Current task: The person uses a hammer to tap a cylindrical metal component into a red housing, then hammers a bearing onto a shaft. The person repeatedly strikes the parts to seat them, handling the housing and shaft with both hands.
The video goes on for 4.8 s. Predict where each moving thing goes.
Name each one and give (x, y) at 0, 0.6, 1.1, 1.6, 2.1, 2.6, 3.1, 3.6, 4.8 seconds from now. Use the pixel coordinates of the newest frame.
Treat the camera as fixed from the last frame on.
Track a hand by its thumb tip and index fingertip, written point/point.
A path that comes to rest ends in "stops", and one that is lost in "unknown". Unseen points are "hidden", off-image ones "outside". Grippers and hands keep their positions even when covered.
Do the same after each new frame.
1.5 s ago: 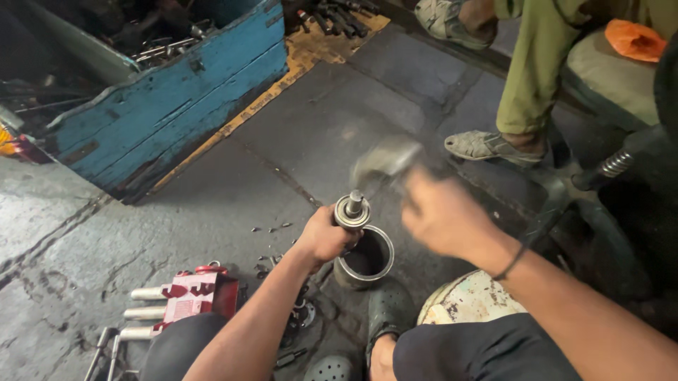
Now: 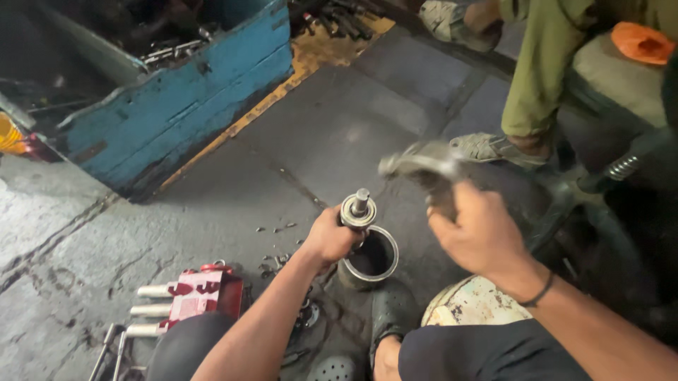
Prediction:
metal claw hammer: (441, 195) (445, 189) (447, 200) (411, 219) (414, 205) (398, 220) (441, 197) (470, 178) (436, 190)
right hand: (435, 215)/(439, 195) (425, 211)/(437, 201) (425, 217)/(433, 183) (385, 233)/(397, 190) (407, 212)/(420, 191) (385, 235)/(390, 184) (422, 216)/(434, 174) (438, 202)/(459, 168) (420, 209)/(437, 183)

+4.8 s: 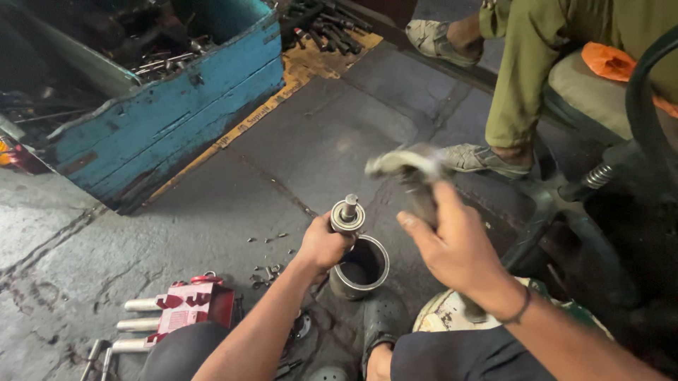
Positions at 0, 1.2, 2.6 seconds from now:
metal claw hammer: (422, 199) (374, 241) (420, 226)
right hand: (407, 218)/(422, 192) (373, 257)/(379, 221) (400, 233)/(403, 215)

